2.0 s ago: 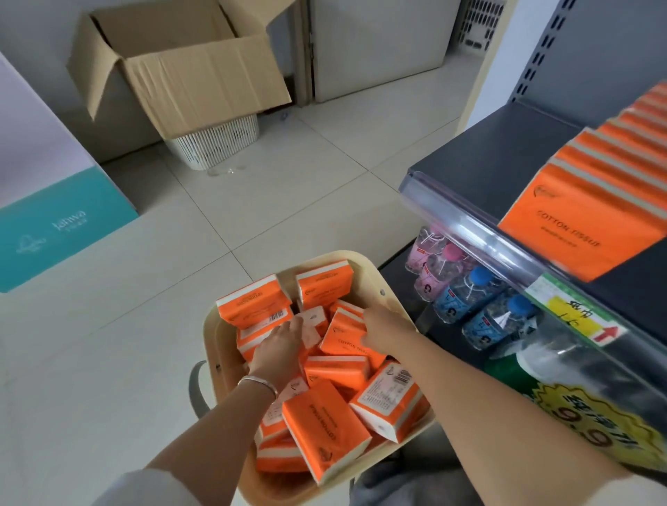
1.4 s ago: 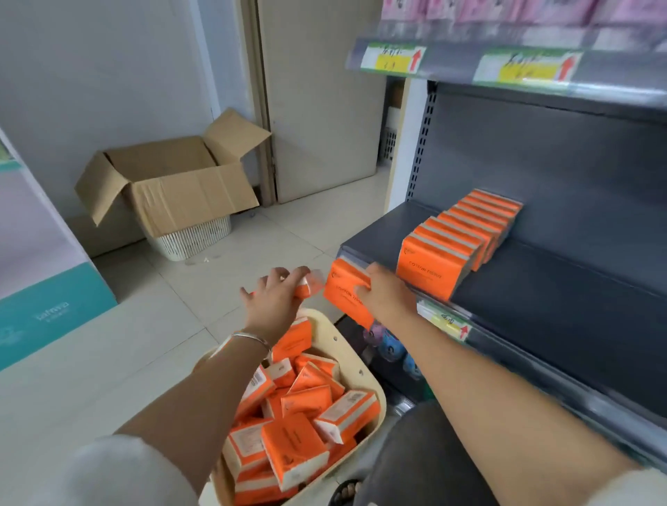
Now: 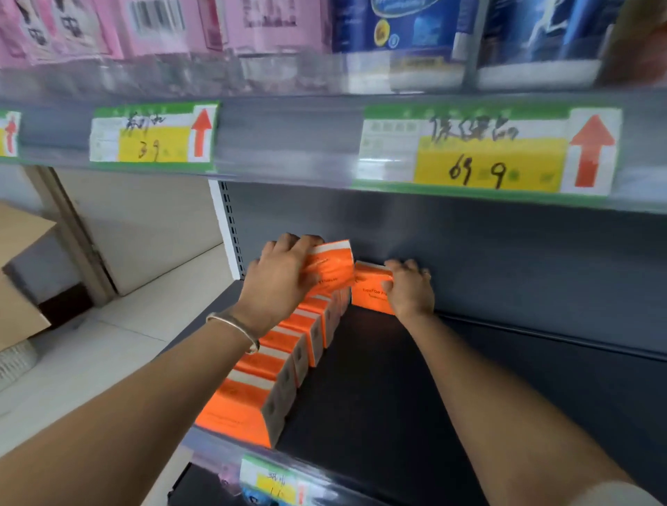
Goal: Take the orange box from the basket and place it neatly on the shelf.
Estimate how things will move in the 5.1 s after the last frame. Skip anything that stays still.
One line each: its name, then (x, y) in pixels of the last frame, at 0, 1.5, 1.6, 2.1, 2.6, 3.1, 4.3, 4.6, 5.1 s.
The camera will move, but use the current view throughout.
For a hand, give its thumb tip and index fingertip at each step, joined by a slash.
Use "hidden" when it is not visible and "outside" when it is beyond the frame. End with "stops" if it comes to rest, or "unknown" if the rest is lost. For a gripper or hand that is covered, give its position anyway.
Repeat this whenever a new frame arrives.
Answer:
orange tissue pack: (373, 289) (380, 267) stops
orange tissue pack: (326, 267) (370, 298) (366, 297) (379, 286) stops
orange tissue pack: outside outside outside outside outside outside (80, 499) (239, 380) (362, 321)
orange tissue pack: outside outside outside outside outside outside (15, 453) (152, 352) (279, 307)
left hand: (317, 271)/(318, 235) (310, 315)/(319, 297) (299, 319)/(307, 299) outside/(47, 465) outside outside (4, 483)/outside (123, 383)/(108, 333) (253, 320)/(257, 281)
right hand: (385, 281)/(389, 261) (392, 303)/(384, 274) (378, 306)/(376, 275) (155, 495)/(151, 462) outside outside (115, 487)/(108, 410) (268, 383)/(265, 313) (373, 326)/(377, 295)

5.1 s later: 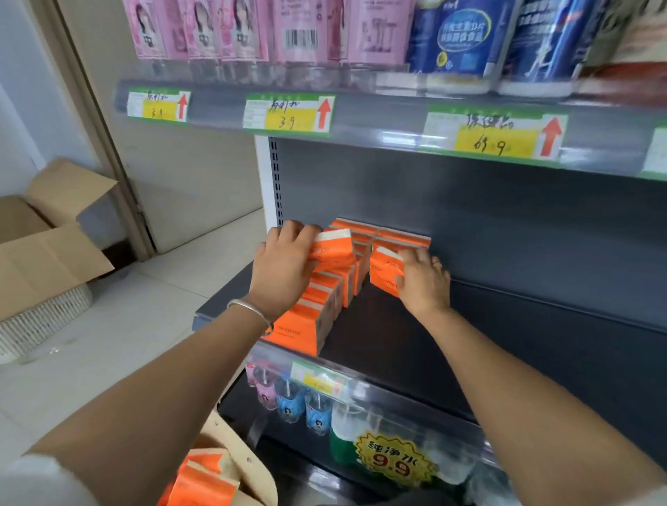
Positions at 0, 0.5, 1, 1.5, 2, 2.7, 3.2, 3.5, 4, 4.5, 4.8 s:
orange tissue pack: (329, 250) (344, 246) (369, 256) (383, 282) (381, 283) (392, 278) stops
orange tissue pack: (204, 487) (204, 487) (204, 487) (204, 487) (204, 487) (204, 487) (202, 491) (206, 495) (208, 497) (196, 413) (186, 347)
orange tissue pack: outside outside outside outside outside outside outside outside outside (137, 477) (93, 419)
left hand: (312, 257)/(315, 229) (331, 254)/(335, 223) (345, 264)/(353, 233) (343, 282)/(324, 256) (344, 285)/(326, 258) (147, 422)/(146, 411) outside outside outside (157, 476)/(141, 447) (114, 411)/(93, 391)
right hand: (398, 276)/(403, 252) (391, 263)/(395, 247) (379, 267)/(385, 239) (396, 284)/(406, 263) (394, 284)/(399, 258) (211, 403)/(217, 384) (196, 493)/(194, 475) (202, 485)/(203, 470) (211, 499)/(209, 460) (194, 426)/(201, 408) (185, 372)/(192, 343)

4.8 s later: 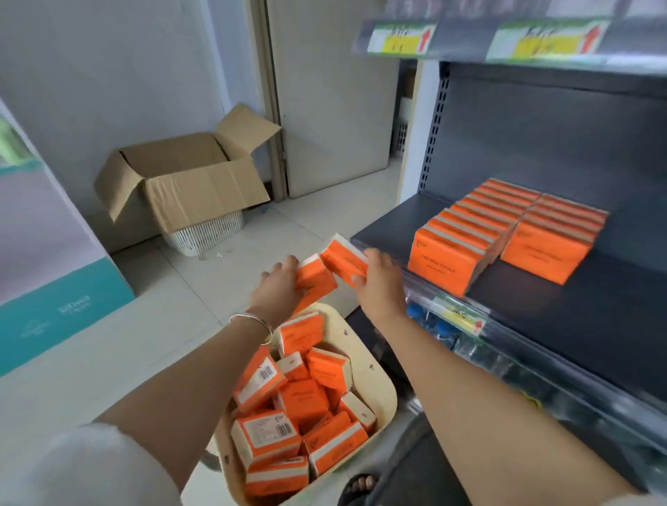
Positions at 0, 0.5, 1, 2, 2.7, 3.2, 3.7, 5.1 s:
orange tissue pack: (346, 261) (517, 188) (540, 250) stops
orange tissue pack: (312, 281) (455, 197) (499, 204) (539, 221) (521, 263) (531, 262) stops
orange tissue pack: (329, 368) (329, 368) (329, 368) (329, 368) (329, 368) (329, 368) (329, 368) (317, 356)
orange tissue pack: (253, 365) hidden hidden hidden hidden hidden hidden (254, 350)
left hand: (306, 287)/(293, 270) (427, 207)/(429, 180) (471, 205)/(483, 177) (494, 217)/(505, 186) (475, 263)/(481, 238) (406, 246)/(413, 235) (280, 328)/(284, 318) (244, 345)/(250, 318)
right hand: (356, 274)/(363, 254) (520, 210)/(538, 184) (558, 255)/(562, 230) (547, 239)/(566, 209) (544, 264)/(540, 242) (458, 251)/(459, 233) (326, 326)/(326, 310) (329, 359)/(330, 340)

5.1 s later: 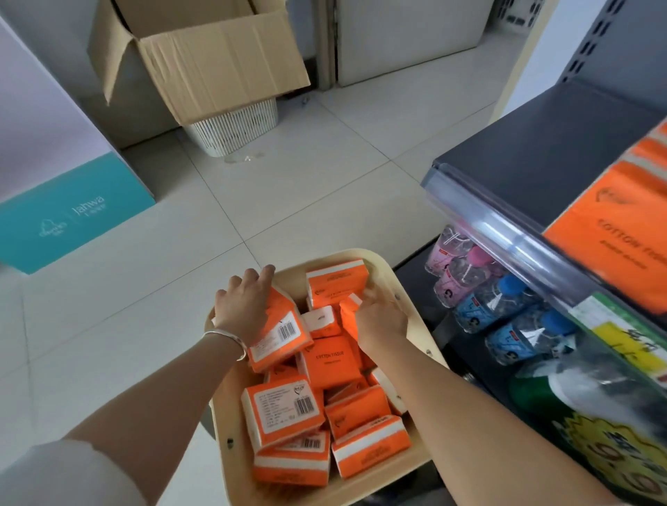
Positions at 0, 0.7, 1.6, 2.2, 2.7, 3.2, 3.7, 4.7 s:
orange tissue pack: (354, 314) (548, 222) outside outside outside stops
orange tissue pack: (271, 309) (446, 218) outside outside outside outside outside outside
orange tissue pack: (337, 283) (337, 283) (337, 283) (337, 283) (337, 283) (337, 283) (337, 283) (348, 296)
left hand: (258, 299)/(269, 264) (422, 209)/(459, 136) outside outside outside outside (342, 286)/(342, 266) (328, 296)/(328, 276)
right hand: (370, 328)/(373, 301) (576, 261)/(603, 203) outside outside outside outside (434, 337)/(447, 338) (364, 304)/(357, 274)

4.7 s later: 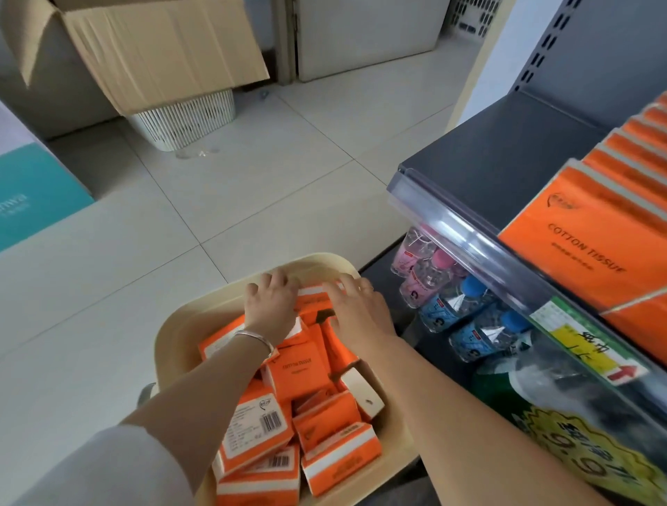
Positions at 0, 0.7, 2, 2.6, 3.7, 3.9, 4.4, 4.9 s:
orange tissue pack: (315, 303) (319, 324) (494, 264) outside outside outside stops
orange tissue pack: (224, 340) (231, 341) (399, 255) outside outside outside outside outside
left hand: (294, 304)/(293, 282) (263, 361)/(256, 309) (339, 254)/(371, 205) outside outside outside outside outside
right hand: (332, 312)/(324, 281) (334, 327)/(332, 305) (528, 293)/(549, 238) unknown

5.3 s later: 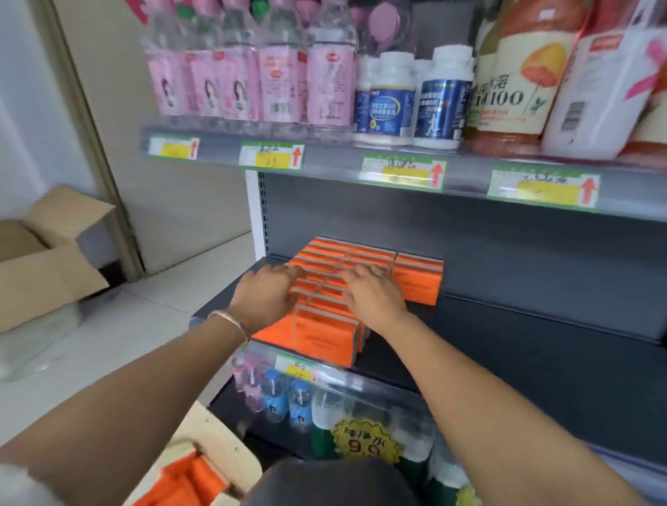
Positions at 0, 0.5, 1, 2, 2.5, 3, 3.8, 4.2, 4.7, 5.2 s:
orange tissue pack: outside outside outside outside outside (164, 371) (415, 290) (408, 280) (426, 271) (426, 271)
orange tissue pack: outside outside outside outside (101, 501) (89, 365) (378, 256) (391, 248) (420, 261) (409, 296)
left hand: (298, 289)/(304, 269) (121, 435)/(129, 419) outside outside outside/(103, 502) (130, 365)/(110, 348) (357, 269)/(358, 237) (370, 263)/(375, 236) (394, 265)/(403, 246) (379, 301)/(381, 277)
right hand: (346, 289)/(338, 269) (183, 414)/(190, 404) outside/(170, 505) outside outside (198, 367)/(204, 338) (422, 299)/(423, 278) (415, 287)/(412, 269) (410, 279)/(419, 251) (417, 306)/(426, 278)

